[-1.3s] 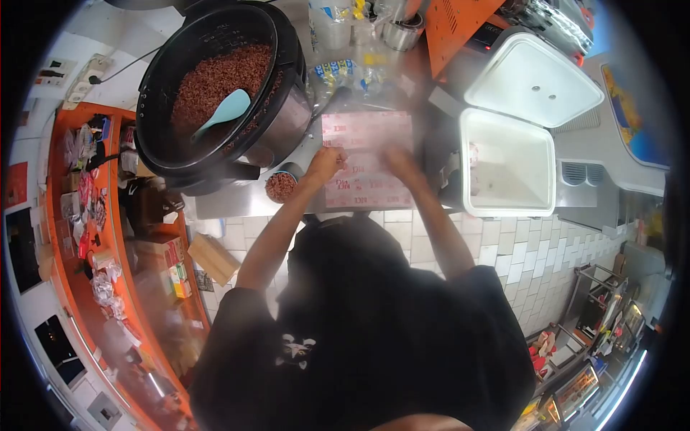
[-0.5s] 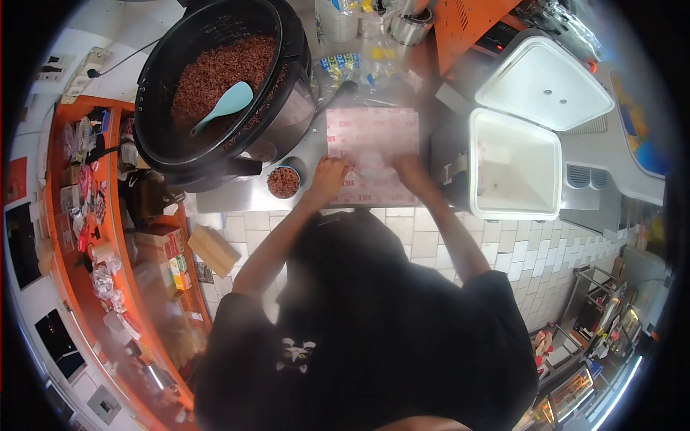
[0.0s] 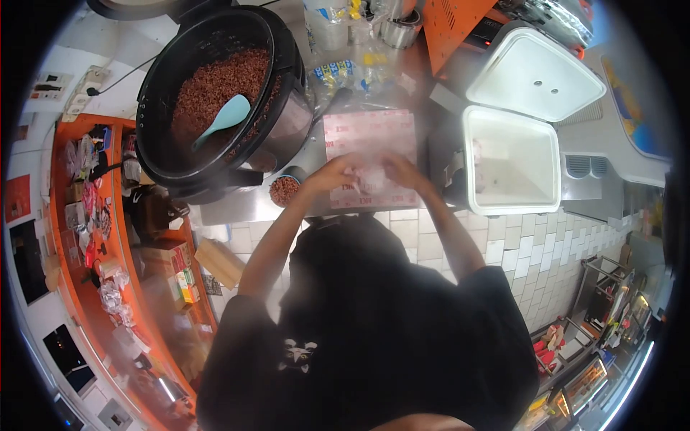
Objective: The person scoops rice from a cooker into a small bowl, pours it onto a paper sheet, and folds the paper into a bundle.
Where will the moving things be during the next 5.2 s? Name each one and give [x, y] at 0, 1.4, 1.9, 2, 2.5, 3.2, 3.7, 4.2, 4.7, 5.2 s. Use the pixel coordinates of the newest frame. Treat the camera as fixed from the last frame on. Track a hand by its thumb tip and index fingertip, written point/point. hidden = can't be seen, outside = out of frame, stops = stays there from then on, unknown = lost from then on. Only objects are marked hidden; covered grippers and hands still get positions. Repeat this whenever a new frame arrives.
small blue bowl: [287, 189] [287, 189] [287, 189] [287, 189] [287, 189] [292, 191] [394, 167] [366, 158] [412, 144] [214, 38]
light teal rice paddle: [226, 117] [226, 117] [226, 117] [226, 117] [226, 117] [226, 117] [226, 117] [226, 117] [223, 118] [157, 89]
pink printed wrapping paper: [370, 177] [454, 149] [488, 157] [486, 160] [489, 155] hidden hidden hidden hidden hidden
left hand: [354, 179]/[359, 165] [428, 138]/[438, 115] [473, 185]/[453, 141] [471, 186]/[452, 141] [469, 189]/[452, 140] [291, 198]/[298, 171] [349, 180]/[342, 152] [344, 191]/[341, 165] [215, 124]/[206, 120] [136, 112]/[134, 105]
right hand: [386, 171]/[382, 165] [452, 150]/[463, 126] [486, 148]/[489, 143] [485, 152]/[491, 150] [489, 152]/[489, 149] [333, 191]/[324, 203] [410, 156]/[383, 150] [356, 163]/[365, 140] [434, 148]/[415, 132] [202, 34]/[228, 18]

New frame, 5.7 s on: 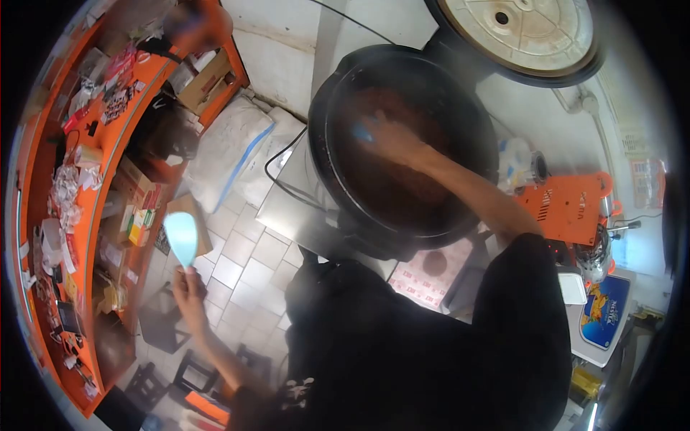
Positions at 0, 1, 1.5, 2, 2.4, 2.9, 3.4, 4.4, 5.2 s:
small blue bowl: [363, 133] [394, 191] [444, 120] [457, 158] [451, 166] [459, 171] [506, 244] [382, 228] [384, 249]
light teal rice paddle: [182, 244] [243, 236] [426, 127] [432, 123] [428, 129] [435, 128] [403, 137] [384, 158] [384, 158]
left hand: [187, 268]/[194, 277] [231, 268]/[236, 261] [408, 142]/[404, 125] [427, 136]/[415, 130] [422, 147]/[411, 139] [434, 148]/[420, 139] [416, 143]/[398, 112] [389, 252]/[396, 238] [434, 222]/[437, 219]
right hand: [362, 139]/[364, 117] [390, 181]/[380, 180] [470, 114]/[438, 106] [476, 145]/[451, 136] [468, 157]/[446, 148] [477, 165]/[457, 155] [531, 243]/[504, 216] [447, 237]/[454, 228] [453, 251]/[458, 243]

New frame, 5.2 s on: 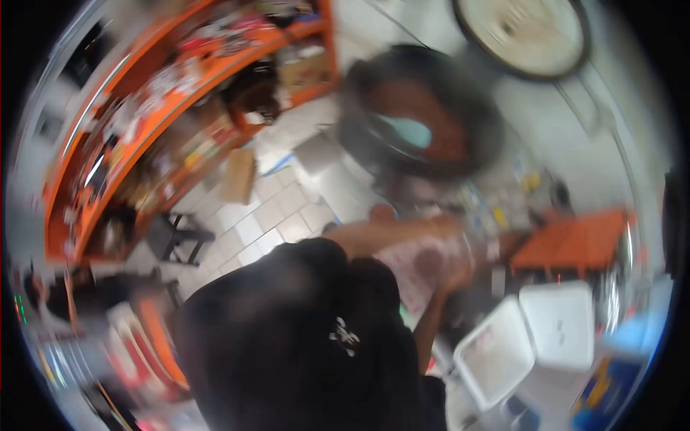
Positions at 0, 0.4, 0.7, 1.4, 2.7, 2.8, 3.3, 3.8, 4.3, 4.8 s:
left hand: [447, 234]/[452, 233] [437, 236]/[443, 234] [445, 226]/[438, 216] [431, 231]/[442, 213] [417, 267]/[419, 264] [423, 260]/[427, 258] [415, 250]/[418, 245] [408, 255]/[414, 253] [415, 248]/[419, 248] [414, 251]/[421, 248]
right hand: [455, 258]/[463, 253] [443, 265]/[454, 264] [451, 267]/[455, 271] [450, 268]/[464, 271] [420, 281]/[430, 272] [425, 276]/[432, 271] [437, 274]/[437, 271] [427, 286]/[431, 280] [427, 286]/[428, 282] [433, 278]/[436, 272]

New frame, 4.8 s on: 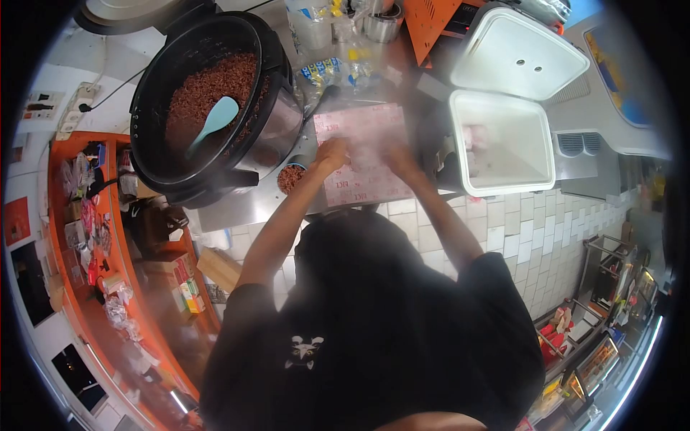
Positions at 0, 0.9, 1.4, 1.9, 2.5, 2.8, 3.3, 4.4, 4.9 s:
small blue bowl: [292, 177] [292, 177] [292, 177] [292, 177] [292, 177] [292, 177] [292, 177] [357, 152] [366, 150]
pink printed wrapping paper: [365, 156] [353, 139] [369, 154] [499, 144] [485, 163] [485, 167] [484, 159] hidden hidden
left hand: [347, 160]/[348, 151] [370, 151]/[354, 129] [395, 181]/[379, 130] [441, 152]/[421, 124] [470, 184]/[437, 144] [470, 184]/[436, 144] [387, 185]/[373, 153] [346, 192]/[336, 157] [255, 187]/[255, 182]
right hand: [385, 155]/[381, 149] [373, 134]/[377, 128] [386, 127]/[371, 117] [491, 145]/[494, 138] [473, 146]/[486, 145] [476, 147]/[485, 144] [488, 128]/[493, 135] [350, 166]/[361, 141] [355, 161]/[371, 134]

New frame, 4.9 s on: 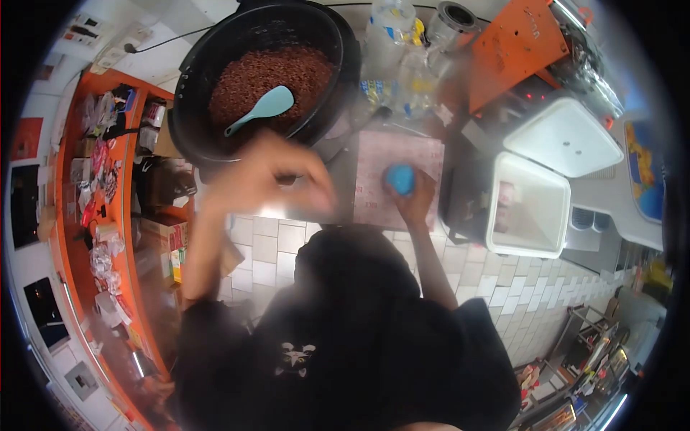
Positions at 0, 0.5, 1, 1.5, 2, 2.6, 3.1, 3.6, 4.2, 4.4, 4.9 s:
small blue bowl: [401, 179] [432, 157] [255, 54] [233, 113] [244, 116] [271, 136] [219, 60] [251, 46] [260, 66] [263, 77] [260, 61]
light teal rice paddle: [265, 108] [267, 105] [136, 154] [207, 262] [226, 260] [234, 265] [215, 109] [268, 67] [288, 75] [279, 66] [277, 70]
left hand: [323, 201]/[322, 195] [249, 118]/[244, 108] [141, 179]/[147, 180] [214, 272]/[217, 274] [230, 275]/[232, 277] [238, 278]/[239, 280] [170, 162]/[159, 145] [206, 95]/[206, 76] [218, 99]/[223, 88] [216, 91]/[217, 87] [204, 97]/[211, 85]
right hand: [390, 187]/[413, 166] [470, 160]/[449, 131] [241, 56]/[255, 39] [228, 123]/[222, 106] [231, 122]/[244, 118] [270, 146]/[263, 130] [215, 34]/[201, 64] [275, 28]/[248, 39] [289, 52]/[260, 62] [279, 52]/[249, 61] [291, 47]/[264, 47]

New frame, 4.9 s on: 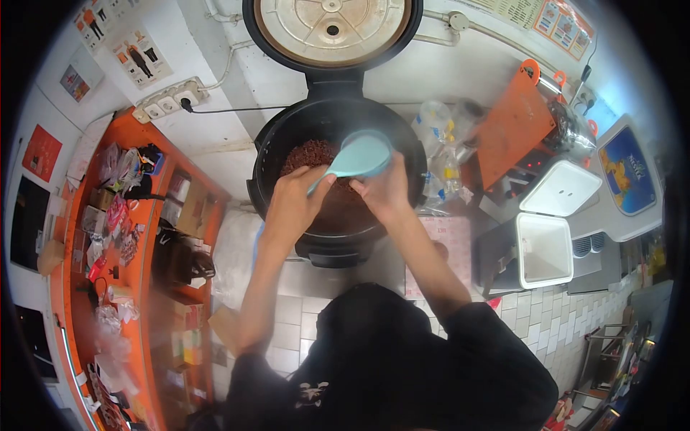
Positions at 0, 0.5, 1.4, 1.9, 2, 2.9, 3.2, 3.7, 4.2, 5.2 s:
small blue bowl: [367, 152] [420, 162] [379, 275] [381, 270] stops
light teal rice paddle: [355, 161] [295, 148] [307, 180] stops
pink printed wrapping paper: [438, 256] [438, 256] [438, 256] [438, 256] [436, 255] [450, 256] [456, 255] [454, 256] [455, 256] [444, 256]
left hand: [330, 174]/[330, 164] [294, 162]/[276, 152] [383, 288]/[377, 261] [420, 269]/[419, 249] [426, 255]/[426, 239] [437, 228]/[436, 224] [448, 223]/[446, 219] [447, 227]/[445, 225] [452, 233]/[448, 228] [418, 229]/[411, 225]
right hand: [390, 144]/[365, 139] [448, 159]/[415, 149] [459, 299]/[464, 286] [439, 231]/[440, 225] [442, 233]/[445, 228] [456, 233]/[461, 232] [456, 229]/[461, 233] [456, 232]/[458, 236] [454, 236]/[464, 233] [451, 243]/[454, 239]

